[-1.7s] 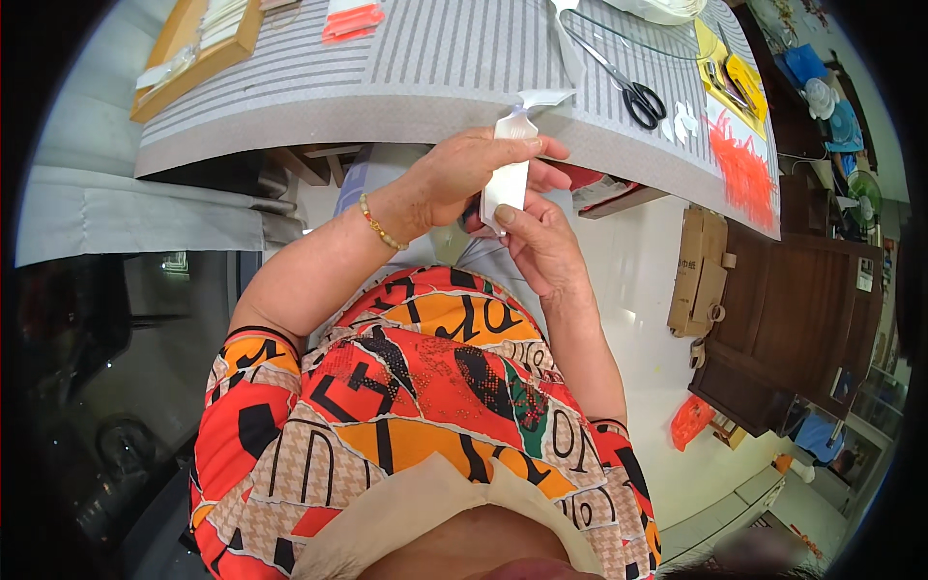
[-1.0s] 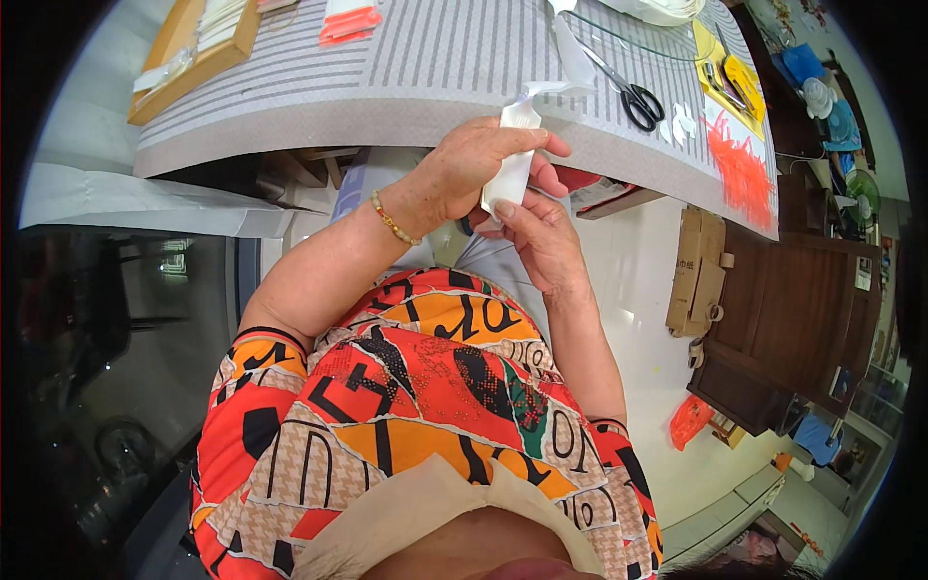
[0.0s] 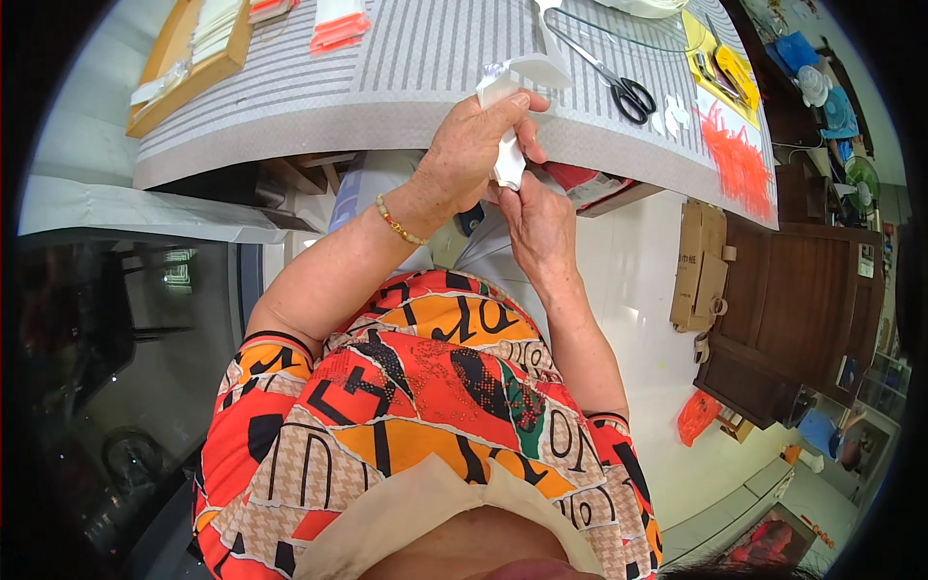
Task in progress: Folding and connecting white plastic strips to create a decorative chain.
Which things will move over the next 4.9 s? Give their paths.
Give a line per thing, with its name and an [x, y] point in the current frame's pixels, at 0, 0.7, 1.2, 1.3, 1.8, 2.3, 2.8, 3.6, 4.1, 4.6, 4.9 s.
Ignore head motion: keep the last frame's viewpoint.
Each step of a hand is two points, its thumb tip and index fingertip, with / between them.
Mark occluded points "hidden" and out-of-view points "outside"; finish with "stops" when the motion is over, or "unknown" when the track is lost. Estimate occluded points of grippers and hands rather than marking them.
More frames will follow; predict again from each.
folded stack of white strips: [506, 133] [517, 146] [520, 142] [519, 141] [506, 129] [509, 133] [524, 133] [515, 153] [487, 140] [453, 94] [486, 97]
long notched white ribbon strip: [552, 43] [563, 50] [563, 50] [563, 50] [560, 50] [558, 51] [563, 50] [575, 48] [562, 53] [575, 20] [534, 10]
left hand: [522, 102]/[544, 111] [543, 120]/[562, 132] [527, 131]/[548, 139] [532, 133]/[552, 147] [507, 108]/[547, 120] [506, 116]/[543, 123] [530, 116]/[563, 127] [514, 157]/[534, 154] [465, 159]/[475, 112] [436, 100]/[443, 55] [479, 102]/[501, 70]
right hand: [505, 205]/[507, 197] [510, 196]/[511, 153] [516, 194]/[504, 174] [513, 193]/[504, 177] [514, 204]/[524, 186] [527, 187]/[533, 186] [570, 185]/[557, 193] [498, 205]/[477, 206] [552, 99]/[521, 91] [548, 33]/[516, 5] [580, 39]/[552, 14]

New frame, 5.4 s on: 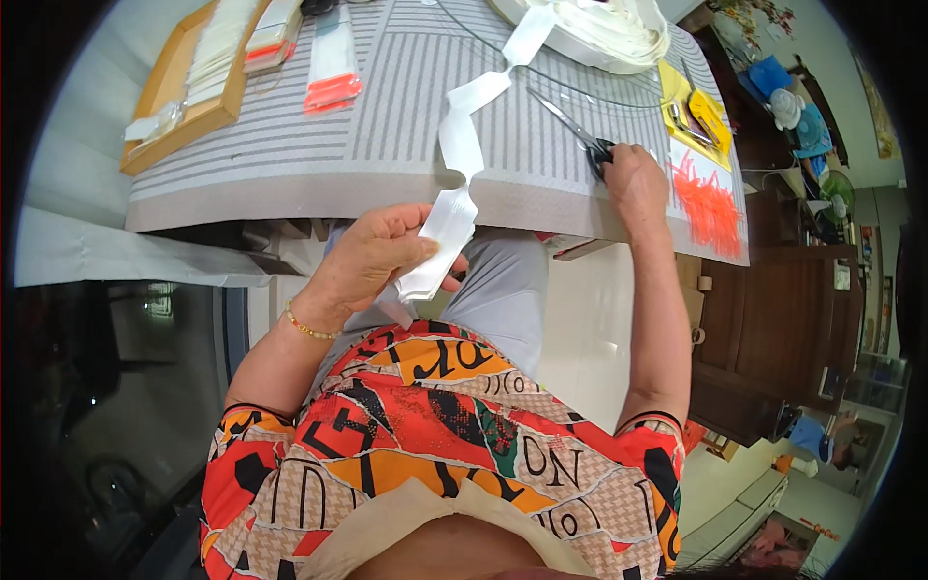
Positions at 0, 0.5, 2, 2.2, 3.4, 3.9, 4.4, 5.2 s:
folded stack of white strips: [438, 245] [349, 272] [344, 294] [341, 298] [447, 259] [544, 200] [646, 239] [524, 218]
long notched white ribbon strip: [467, 104] [471, 126] [484, 144] [487, 89] stops
black-handled scissors: [589, 141] [498, 293] [443, 297] [455, 291] [572, 135] stops
left hand: [433, 248]/[457, 224] [342, 279]/[360, 259] [339, 297]/[358, 277] [333, 300]/[352, 290] [441, 259]/[475, 234] [550, 211]/[561, 186] [655, 247]/[654, 223] [545, 200]/[558, 203]
right hand: [612, 165]/[620, 163] [484, 334]/[487, 308] [420, 331]/[414, 324] [439, 325]/[436, 316] [468, 271]/[430, 209] [541, 238]/[544, 208] [636, 274]/[625, 275] [520, 259]/[503, 259]

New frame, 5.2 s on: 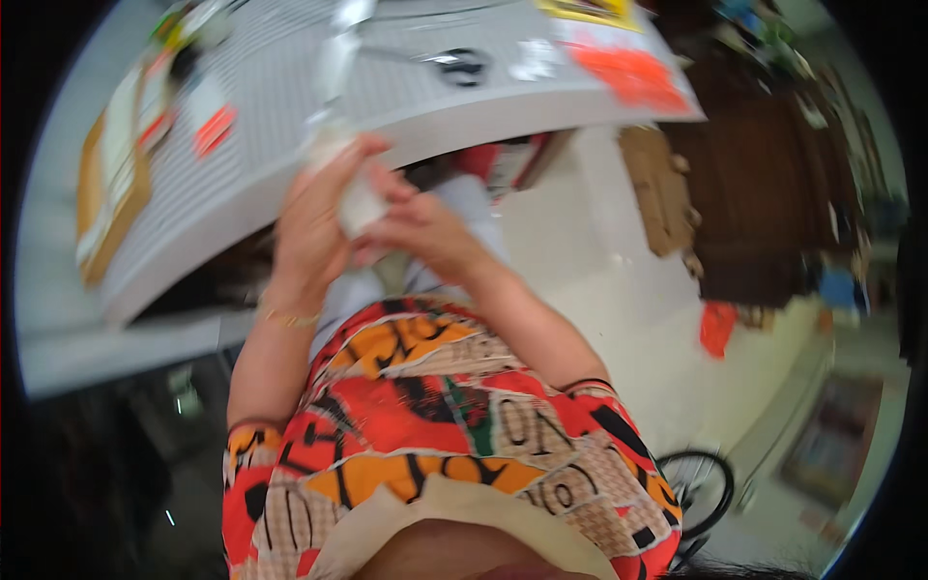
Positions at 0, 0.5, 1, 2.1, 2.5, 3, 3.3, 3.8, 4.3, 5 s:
folded stack of white strips: [349, 183] [265, 208] [216, 236] [203, 270] [216, 246] [225, 226] [232, 228] [228, 237] stops
left hand: [356, 152]/[383, 145] [257, 206]/[296, 198] [207, 221]/[248, 203] [192, 246]/[229, 220] [196, 225]/[232, 198] [210, 214]/[259, 182] [217, 226]/[257, 195] [213, 220]/[243, 188] [213, 212]/[230, 191] [218, 216]/[240, 198]
right hand: [370, 229]/[357, 236] [310, 256]/[297, 260] [278, 284]/[265, 277] [244, 321]/[233, 317] [259, 270]/[251, 251] [264, 259]/[264, 238] [266, 261]/[263, 258] [265, 270]/[262, 270] [285, 274]/[291, 268] [271, 273]/[276, 279]

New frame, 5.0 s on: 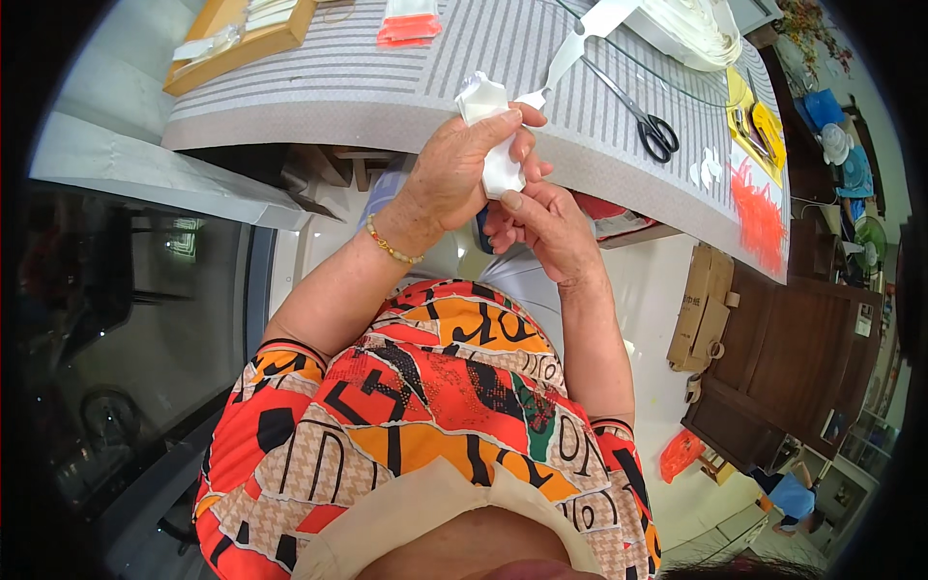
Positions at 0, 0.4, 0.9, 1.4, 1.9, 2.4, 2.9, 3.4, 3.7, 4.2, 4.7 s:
folded stack of white strips: [493, 138] [493, 136] [507, 133] [543, 199] [534, 199] [534, 193] [529, 211] [511, 216] [489, 208] [466, 230] [472, 232]
left hand: [514, 114]/[540, 117] [509, 112]/[538, 111] [504, 151]/[517, 126] [516, 211]/[555, 193] [514, 218]/[547, 198] [508, 208]/[533, 191] [512, 215]/[541, 211] [502, 220]/[535, 214] [468, 214]/[507, 215] [446, 233]/[464, 238] [440, 222]/[445, 234]
right hand: [504, 196]/[495, 203] [503, 193]/[491, 197] [502, 192]/[491, 185] [568, 200]/[563, 172] [566, 189]/[564, 163] [548, 188]/[564, 153] [553, 194]/[553, 174] [560, 200]/[563, 187] [533, 219]/[533, 203] [493, 229]/[498, 224] [501, 259]/[510, 251]

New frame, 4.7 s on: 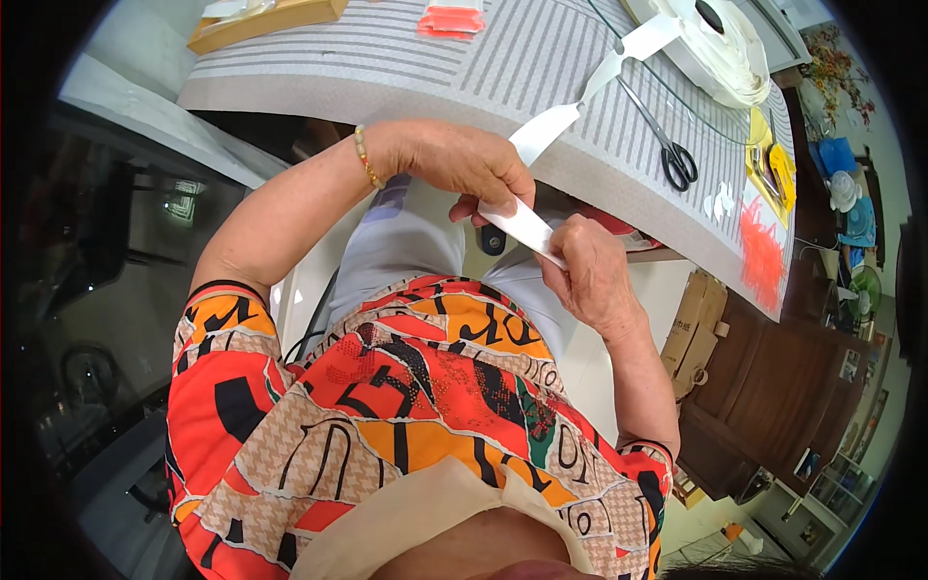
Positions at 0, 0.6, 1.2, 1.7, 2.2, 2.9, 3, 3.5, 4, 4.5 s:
folded stack of white strips: [523, 226] [549, 224] [527, 217] [545, 199] [537, 44] outside outside outside [646, 53] [667, 88]
long notched white ribbon strip: [581, 103] [581, 103] [581, 103] [581, 103] [601, 94] [658, 125] stops
clear plastic bag with red edge: hidden hidden hidden hidden hidden outside outside outside [573, 43] [593, 58]
left hand: [495, 211]/[499, 225] [516, 208]/[514, 220] [501, 205]/[507, 218] [503, 175]/[531, 169] [428, 2]/outside outside outside outside [574, 65]/[575, 53] [593, 73]/[587, 67]
right hand: [543, 257]/[557, 250] [570, 254]/[572, 236] [555, 255]/[541, 228] [568, 245]/[558, 215] [572, 103]/[561, 64] outside outside outside [646, 73]/[641, 65] [667, 107]/[660, 95]

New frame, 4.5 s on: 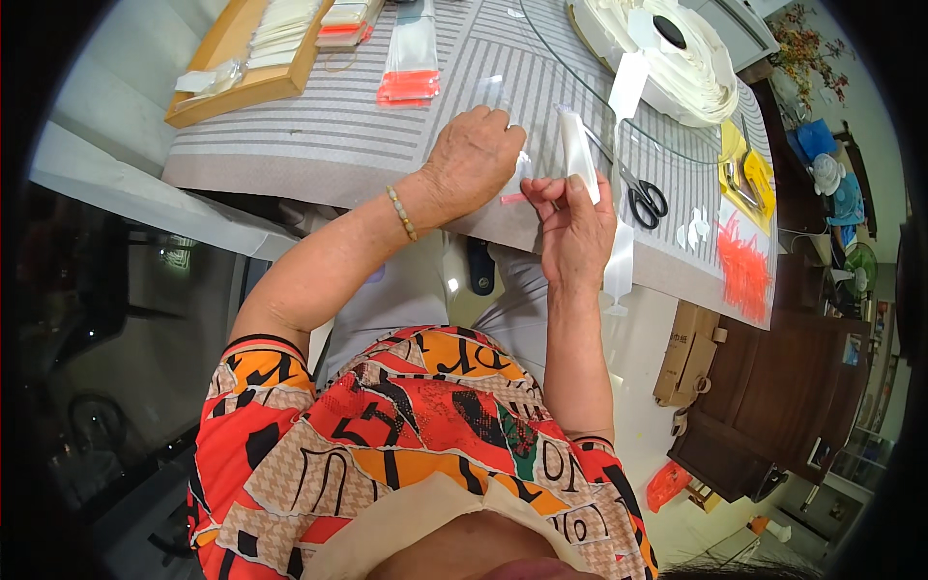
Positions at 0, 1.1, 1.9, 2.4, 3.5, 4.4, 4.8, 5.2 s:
folded stack of white strips: [579, 157] [572, 184] [604, 162] [630, 161] [544, 228] [531, 219] [508, 195] [499, 181]
clear plastic bag with red edge: [505, 141] [499, 160] [560, 156] [580, 145] [519, 157] [517, 151] [498, 131] [488, 129]
left hand: [508, 154]/[502, 149] [500, 197]/[496, 185] [552, 192]/[549, 184] [559, 188]/[562, 180] [519, 195]/[515, 196] [519, 200]/[519, 198] [491, 167]/[485, 120] [486, 149]/[504, 134]
right hand: [577, 178]/[575, 163] [568, 211]/[567, 195] [594, 189]/[596, 174] [629, 184]/[624, 169] [553, 269]/[557, 244] [538, 253]/[541, 228] [523, 231]/[519, 208] [514, 222]/[506, 193]

